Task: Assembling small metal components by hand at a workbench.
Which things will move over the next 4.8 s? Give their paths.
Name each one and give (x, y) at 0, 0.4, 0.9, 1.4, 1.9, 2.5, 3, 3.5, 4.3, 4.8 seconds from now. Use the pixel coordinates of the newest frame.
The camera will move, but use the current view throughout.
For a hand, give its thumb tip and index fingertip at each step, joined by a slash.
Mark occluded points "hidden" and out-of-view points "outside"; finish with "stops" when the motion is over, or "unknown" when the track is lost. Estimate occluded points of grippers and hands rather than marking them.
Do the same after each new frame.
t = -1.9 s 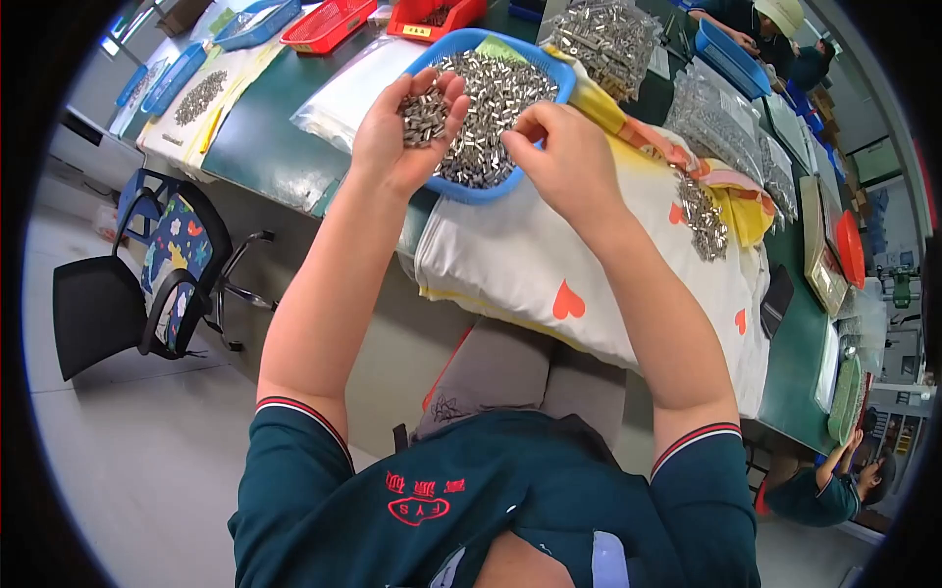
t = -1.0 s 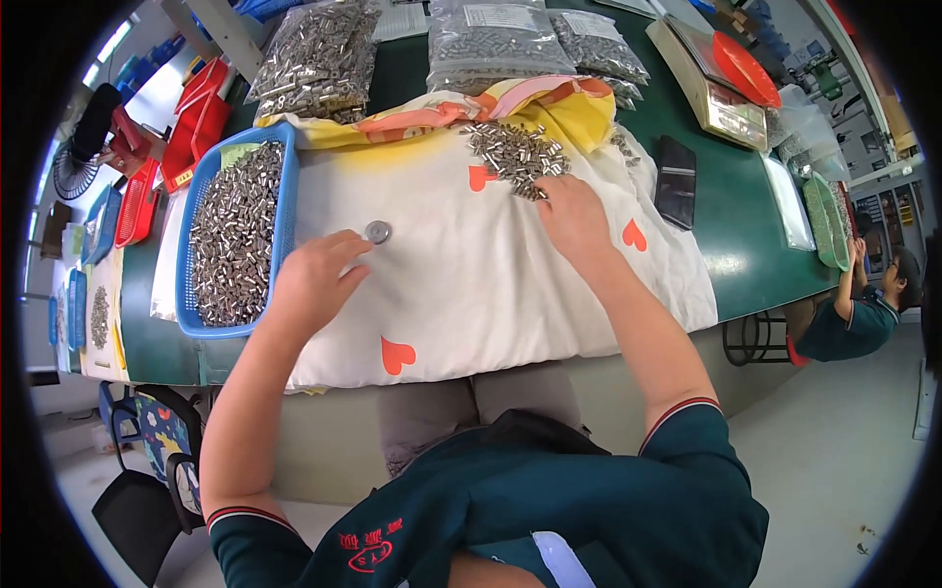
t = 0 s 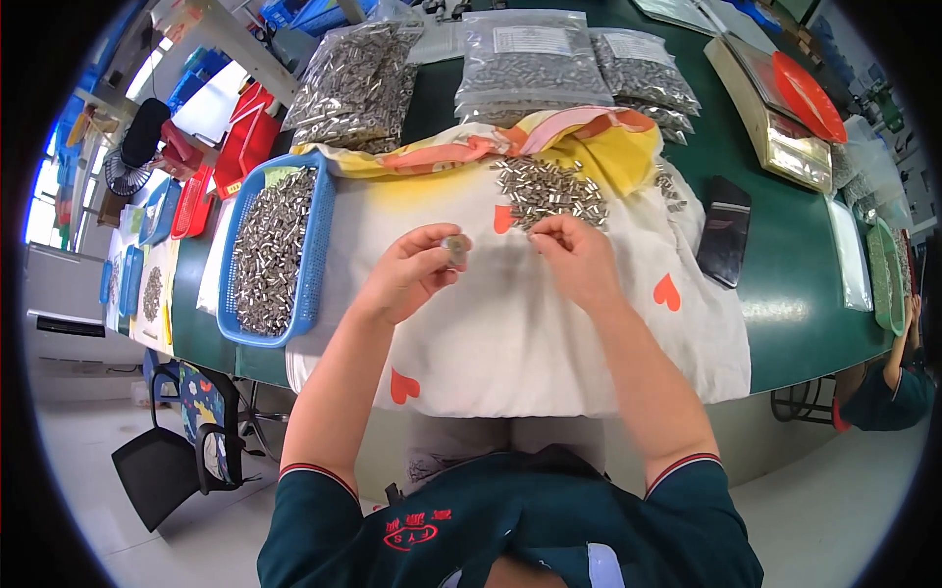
round metal ring gauge: (456, 248) (470, 257) (480, 257) (489, 269) (485, 258) (483, 249) (491, 262) (476, 242) (476, 245) (470, 239)
small metal sleeve: (530, 235) (480, 253) (483, 257) (464, 279) (446, 300) stops
small metal sleeve: hidden hidden hidden hidden hidden (481, 249) (469, 275) (456, 299) stops
small metal sleeve: hidden hidden hidden hidden hidden hidden hidden (491, 230) (490, 237) (470, 242)
left hand: (439, 250)/(450, 228) (457, 264)/(470, 238) (473, 268)/(484, 243) (479, 275)/(493, 256) (477, 269)/(487, 245) (478, 263)/(485, 242) (486, 274)/(496, 251) (467, 257)/(479, 232) (464, 252)/(478, 229) (458, 249)/(470, 225)
right hand: (537, 239)/(535, 231) (483, 255)/(481, 248) (488, 263)/(485, 255) (528, 230)/(531, 225) (526, 227)/(526, 219) (494, 254)/(491, 246) (533, 221)/(530, 219) (501, 235)/(497, 230) (505, 243)/(493, 234) (492, 256)/(474, 243)

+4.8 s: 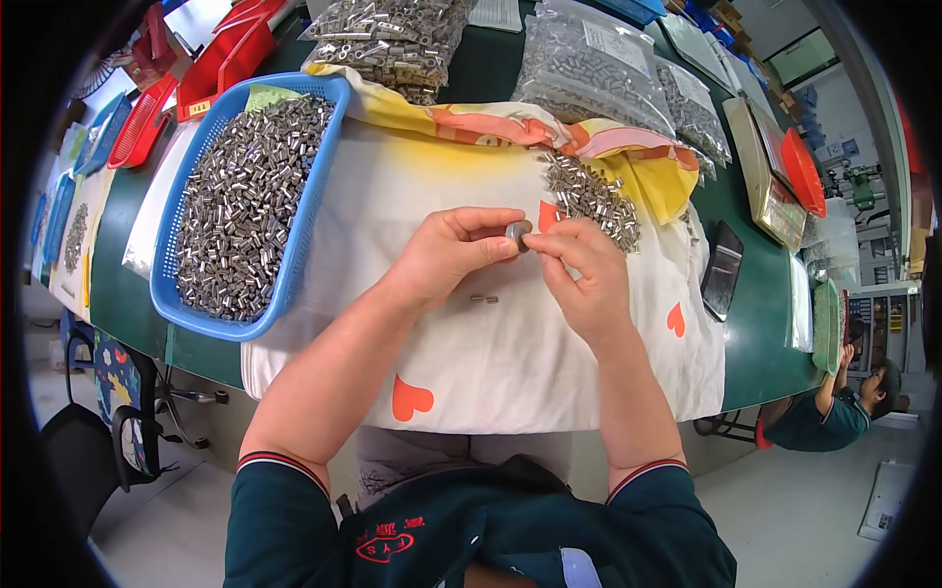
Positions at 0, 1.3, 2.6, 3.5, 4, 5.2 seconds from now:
round metal ring gauge: (520, 234) (527, 244) (703, 222) (694, 227) hidden (703, 228)
left hand: (508, 243)/(520, 218) (509, 235)/(516, 231) (505, 221)/(520, 204) (507, 235)/(522, 216) (510, 237)/(524, 218) (713, 230)/(720, 219)
right hand: (547, 259)/(535, 241) (531, 258)/(531, 232) (706, 222)/(702, 214) (699, 214)/(698, 207) (725, 204)/(729, 204) (721, 219)/(708, 209)

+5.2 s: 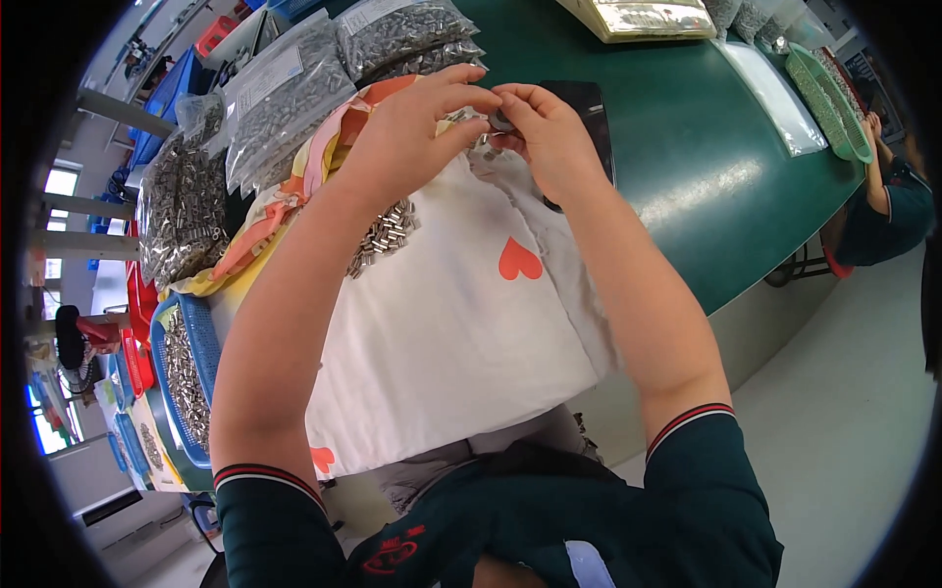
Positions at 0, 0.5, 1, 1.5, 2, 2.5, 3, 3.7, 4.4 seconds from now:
round metal ring gauge: (500, 121) (485, 120) (477, 107) (480, 110) (491, 100) (496, 81) (477, 99) (482, 117) (469, 97)
left hand: (481, 125)/(488, 100) (483, 137)/(476, 117) (461, 107)/(455, 104) (476, 114)/(472, 110) (482, 116)/(490, 86) (496, 85)/(496, 69) (483, 100)/(478, 89) (480, 110)/(479, 115) (476, 114)/(474, 90)
right hand: (508, 92)/(491, 93) (502, 108)/(471, 108) (494, 109)/(470, 104) (482, 122)/(476, 99) (501, 99)/(491, 94) (505, 99)/(506, 88) (498, 113)/(498, 106) (493, 124)/(494, 117) (511, 116)/(506, 107)

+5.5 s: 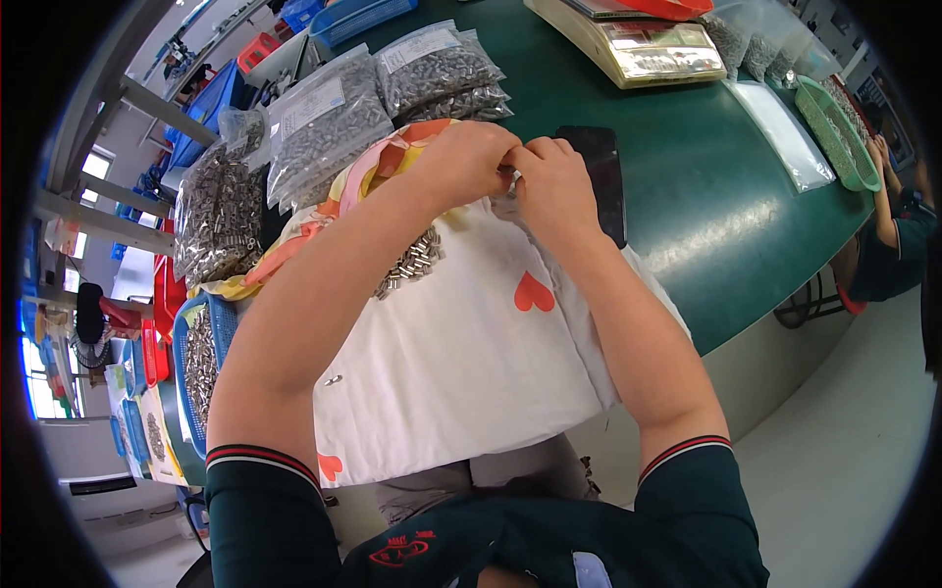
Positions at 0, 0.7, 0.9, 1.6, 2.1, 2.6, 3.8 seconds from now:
round metal ring gauge: (512, 176) (505, 150) (506, 153) (388, 169) (366, 372) (344, 324) (343, 329)
left hand: (502, 173)/(513, 155) (504, 155)/(508, 140) (506, 157)/(511, 144) (380, 186)/(385, 161) (363, 383)/(364, 361) (337, 337)/(343, 308) (340, 342)/(349, 318)
right hand: (531, 175)/(511, 160) (517, 158)/(520, 142) (516, 163)/(520, 148) (534, 173)/(528, 158) (406, 284)/(405, 280) (363, 319)/(360, 314) (380, 277)/(379, 273)

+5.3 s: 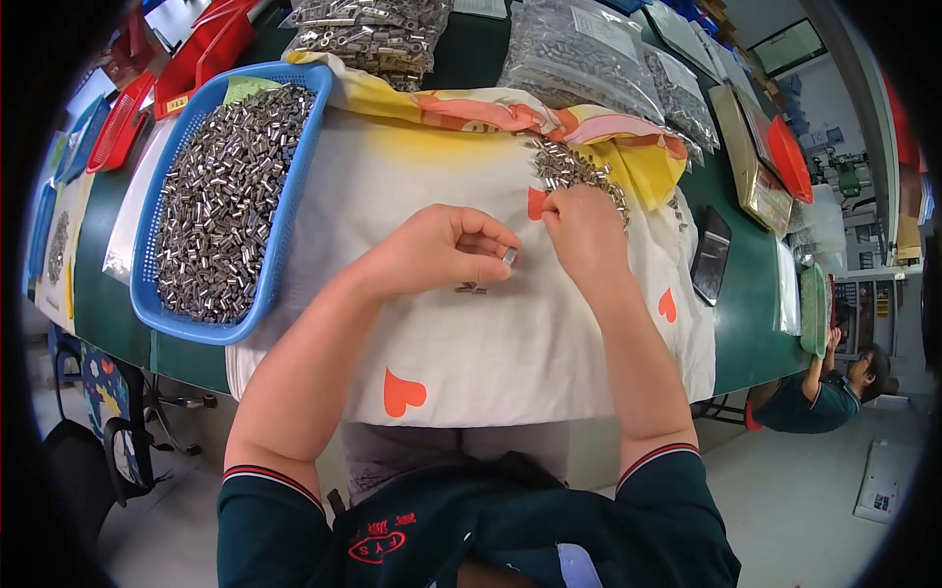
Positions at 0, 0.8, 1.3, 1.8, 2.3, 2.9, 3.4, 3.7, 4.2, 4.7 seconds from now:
round metal ring gauge: (509, 257) (504, 226) (508, 246) (511, 266) (511, 232) (517, 245) (506, 292) (513, 267) (502, 244) (509, 238)
small metal sleeve: hidden (513, 227) (517, 246) hidden hidden hidden hidden hidden hidden hidden
left hand: (502, 274)/(511, 255) (494, 231)/(507, 209) (502, 256)/(513, 234) (504, 277)/(517, 256) (502, 240)/(514, 217) (507, 255)/(515, 235) (497, 311)/(516, 283) (507, 284)/(517, 261) (497, 259)/(510, 238) (500, 248)/(513, 220)
right hand: (555, 211)/(554, 211) (524, 234)/(522, 223) (527, 249)/(525, 240) (555, 202)/(562, 203) (529, 247)/(527, 232) (535, 245)/(538, 229) (570, 230)/(571, 221) (572, 224)/(572, 221) (575, 219)/(576, 218) (528, 247)/(524, 238)

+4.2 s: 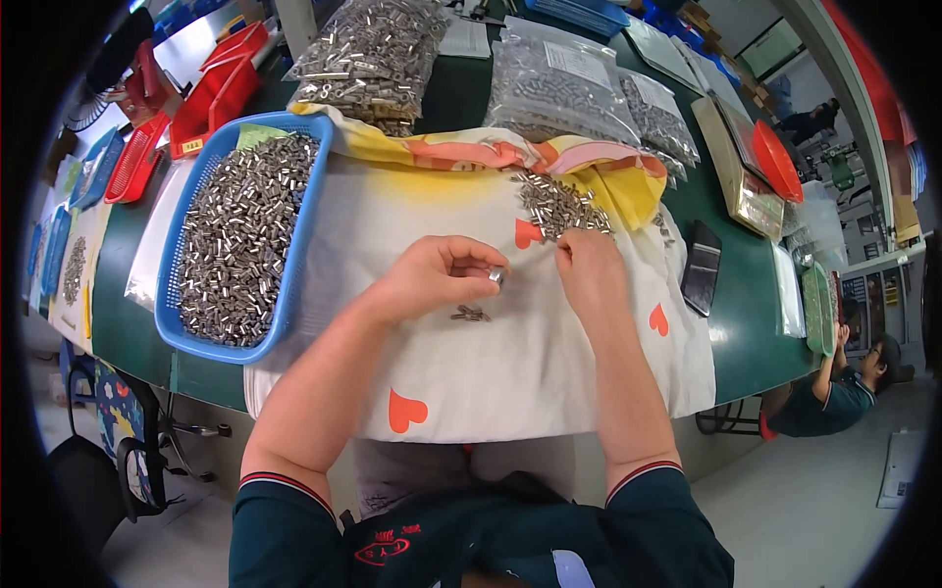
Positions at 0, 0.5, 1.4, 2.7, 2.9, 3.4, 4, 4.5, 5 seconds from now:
round metal ring gauge: (496, 276) (502, 271) (486, 275) (491, 266) (500, 265) (497, 264) (498, 295) (493, 278) (495, 264)
small metal sleeve: hidden hidden hidden (533, 250) (516, 266) (504, 267) hidden hidden hidden
small metal sleeve: hidden hidden hidden hidden hidden hidden (551, 235) (528, 249) (502, 267)
left hand: (491, 290)/(504, 271) (493, 280)/(506, 254) (481, 286)/(490, 265) (486, 274)/(496, 251) (488, 268)/(498, 246) (489, 274)/(498, 253) (491, 304)/(501, 286) (488, 284)/(498, 265) (488, 273)/(496, 254)
right hand: (567, 250)/(568, 249) (520, 278)/(516, 270) (508, 281)/(508, 273) (543, 254)/(533, 244) (524, 272)/(518, 259) (512, 276)/(517, 265) (557, 239)/(556, 232) (535, 232)/(535, 227) (512, 273)/(508, 265)

